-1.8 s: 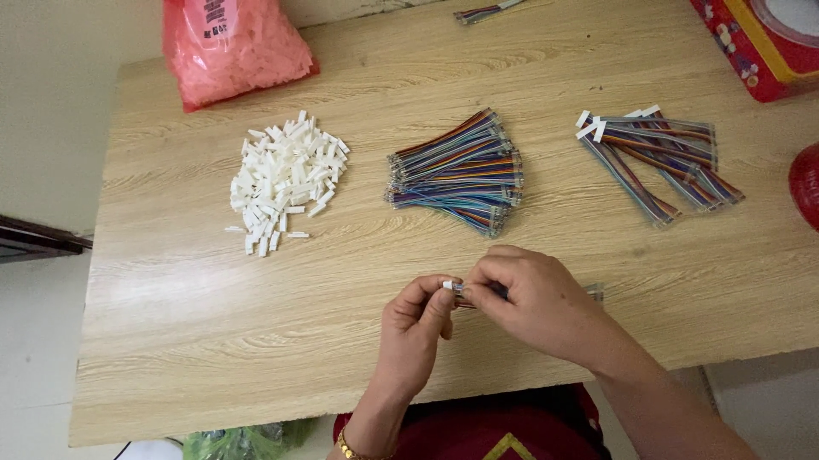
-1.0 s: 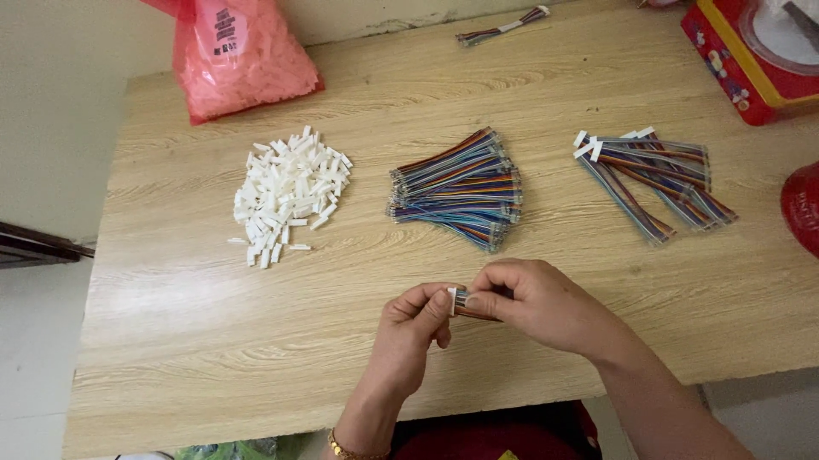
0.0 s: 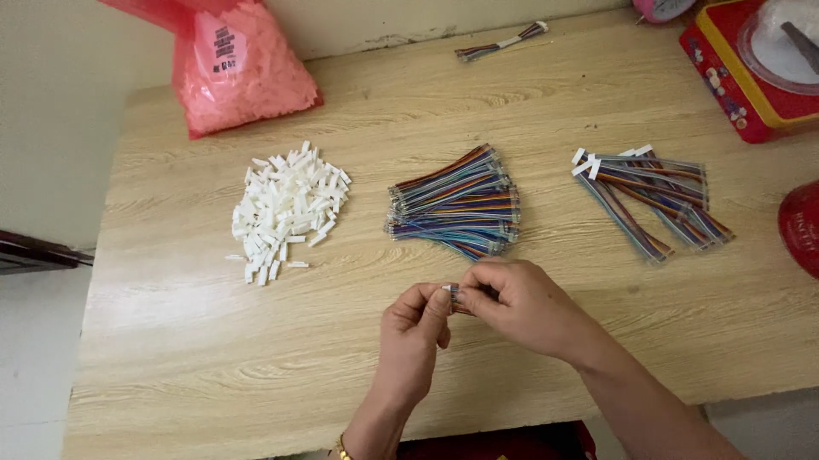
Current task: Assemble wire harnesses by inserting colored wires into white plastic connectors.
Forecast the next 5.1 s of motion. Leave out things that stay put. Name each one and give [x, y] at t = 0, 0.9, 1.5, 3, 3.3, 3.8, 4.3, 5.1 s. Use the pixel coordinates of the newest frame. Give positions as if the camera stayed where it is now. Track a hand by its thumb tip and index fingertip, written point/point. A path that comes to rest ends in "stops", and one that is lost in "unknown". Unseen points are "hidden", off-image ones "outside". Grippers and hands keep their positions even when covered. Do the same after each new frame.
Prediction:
colored wire harness with white connector: [493, 298] [612, 210] [623, 212] stops
left hand: [444, 293]/[455, 299] [413, 287]/[417, 271] [432, 291]/[439, 279] unknown
right hand: [458, 297]/[466, 302] [503, 227]/[518, 200] [497, 145]/[499, 132] [463, 306]/[448, 223] [479, 407]/[425, 323] [475, 427]/[434, 409] [457, 362]/[438, 354] [497, 164]/[515, 153]

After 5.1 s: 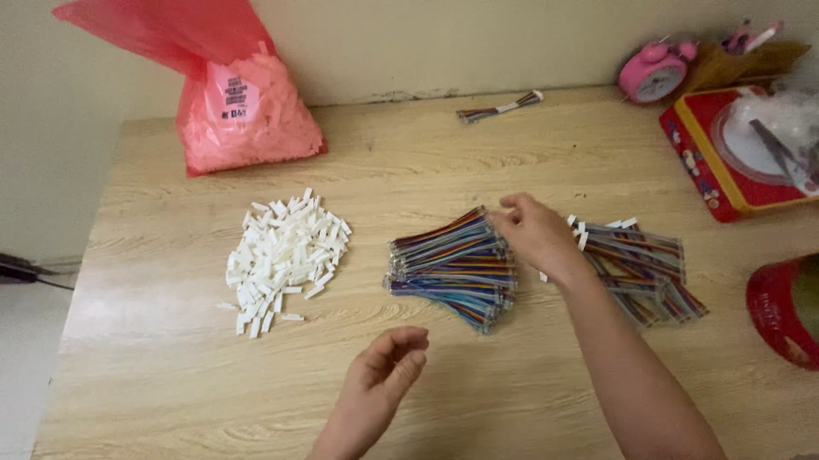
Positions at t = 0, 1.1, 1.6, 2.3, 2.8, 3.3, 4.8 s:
multicolored wire ribbon: hidden [410, 325] [402, 309] [431, 325] [436, 331] [450, 345] [473, 349]
left hand: [420, 359]/[423, 339] [446, 350]/[449, 332] [427, 336]/[436, 334] [383, 312]/[400, 315] [395, 313]/[405, 320] [421, 331]/[431, 334] [414, 342]/[433, 347]
right hand: [487, 218]/[504, 206] [471, 321]/[454, 327] [460, 348]/[448, 352] [488, 357]/[478, 362] [502, 343]/[501, 315] [445, 350]/[440, 332] [444, 358]/[437, 362]

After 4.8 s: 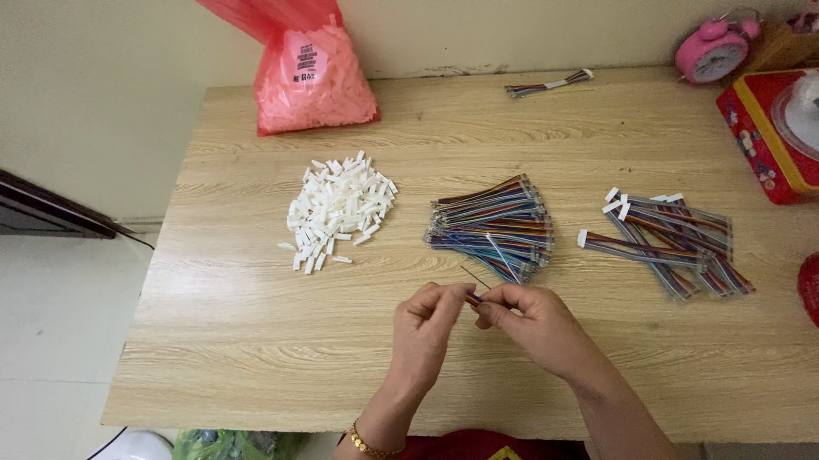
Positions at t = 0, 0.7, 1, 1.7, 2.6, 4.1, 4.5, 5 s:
multicolored wire ribbon: [512, 300] [513, 308] [510, 303] [513, 306] [520, 315] [516, 316] [523, 323] [526, 325]
small white plastic connector: [342, 259] [342, 259] [342, 259] [342, 259] hidden [456, 297] [465, 303] [464, 305]
left hand: [458, 288]/[474, 296] [462, 294]/[474, 294] [465, 295]/[471, 286] [464, 295]/[472, 294] [386, 269]/[386, 255] [451, 304]/[460, 279] [457, 309]/[471, 286] [457, 311]/[471, 288]
right hand: [484, 308]/[476, 313] [475, 304]/[466, 309] [483, 298]/[476, 308] [483, 304]/[476, 310] [484, 320]/[480, 328] [489, 318]/[488, 328] [490, 325]/[493, 335] [489, 328]/[496, 339]

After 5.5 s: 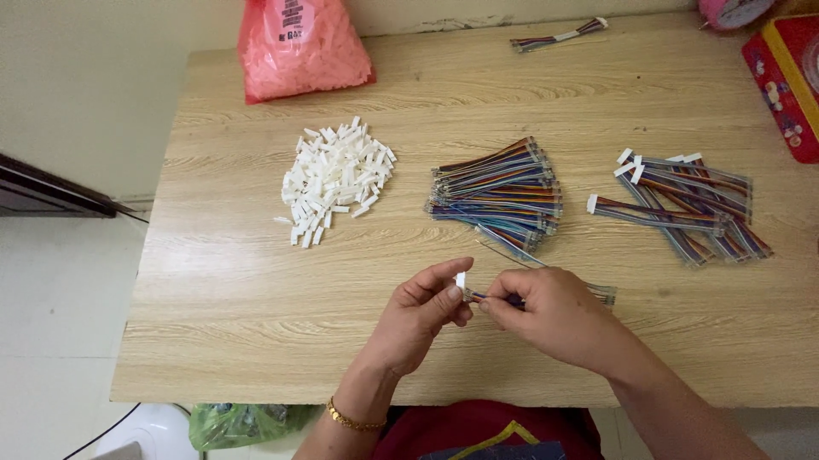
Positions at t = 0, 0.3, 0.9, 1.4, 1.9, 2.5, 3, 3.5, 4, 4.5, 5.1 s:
multicolored wire ribbon: [527, 302] [530, 299] [531, 299] [532, 297] [535, 299] [539, 295] [540, 297] [541, 298] stops
small white plastic connector: [461, 284] [461, 286] [462, 285] [464, 286] [466, 288] [469, 285] [470, 287] [469, 287] [470, 289] [474, 288] [479, 290]
left hand: [457, 290]/[468, 265] [459, 293]/[469, 265] [459, 294]/[467, 265] [463, 296]/[471, 266] [464, 298]/[470, 270] [467, 296]/[473, 267] [468, 298]/[473, 268] [464, 299]/[468, 271] [462, 301]/[468, 276] [468, 299]/[473, 276] [474, 301]/[479, 280]

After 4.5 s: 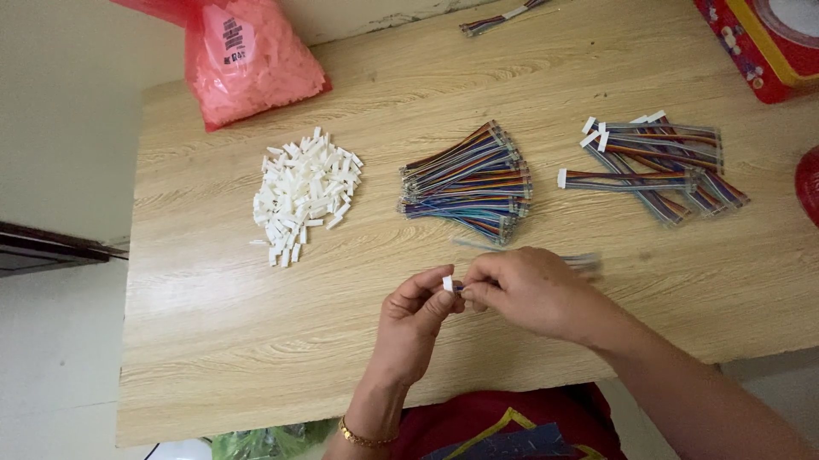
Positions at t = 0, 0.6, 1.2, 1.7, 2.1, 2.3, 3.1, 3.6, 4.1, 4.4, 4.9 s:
multicolored wire ribbon: [525, 279] [526, 282] [523, 288] [524, 293] [472, 277] [459, 273] [469, 270] [455, 269] [457, 274] [462, 282] [462, 284]
small white plastic connector: [448, 284] [455, 285] [453, 289] [452, 292] [397, 274] [385, 272] hidden hidden hidden hidden hidden
left hand: [449, 295]/[451, 271] [455, 295]/[458, 274] [449, 296]/[457, 277] [450, 300]/[457, 282] [392, 278]/[400, 261] [381, 278]/[386, 260] [457, 276]/[452, 265] [457, 265]/[462, 260] [434, 255]/[442, 259] [393, 249]/[403, 250] [435, 255]/[445, 258]
right hand: [470, 293]/[471, 292] [467, 302]/[485, 310] [464, 302]/[479, 313] [460, 308]/[472, 315] [517, 245]/[504, 232] [509, 259]/[502, 264] [485, 262]/[478, 268] [477, 264]/[470, 264] [491, 265]/[485, 269] [521, 261]/[520, 272] [454, 264]/[446, 249]

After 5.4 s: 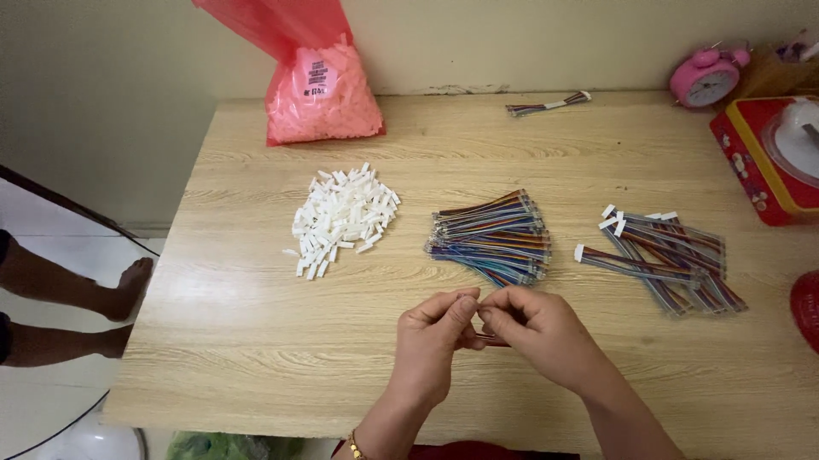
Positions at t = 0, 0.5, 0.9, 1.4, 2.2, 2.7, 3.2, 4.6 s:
multicolored wire ribbon: [490, 336] [490, 346] [483, 345] [484, 351] [499, 348] [499, 353] [497, 356] [518, 402]
left hand: [468, 300]/[479, 298] [467, 303]/[472, 311] [463, 305]/[469, 312] [460, 306]/[463, 311] [368, 249]/[362, 237] [444, 330]/[454, 326] [460, 336]/[466, 304] [478, 374]/[486, 352]
right hand: [487, 312]/[479, 316] [491, 317]/[488, 325] [481, 316]/[474, 319] [478, 320]/[477, 326] [482, 314]/[482, 323] [481, 310]/[479, 319] [481, 323]/[479, 331] [500, 365]/[498, 370]

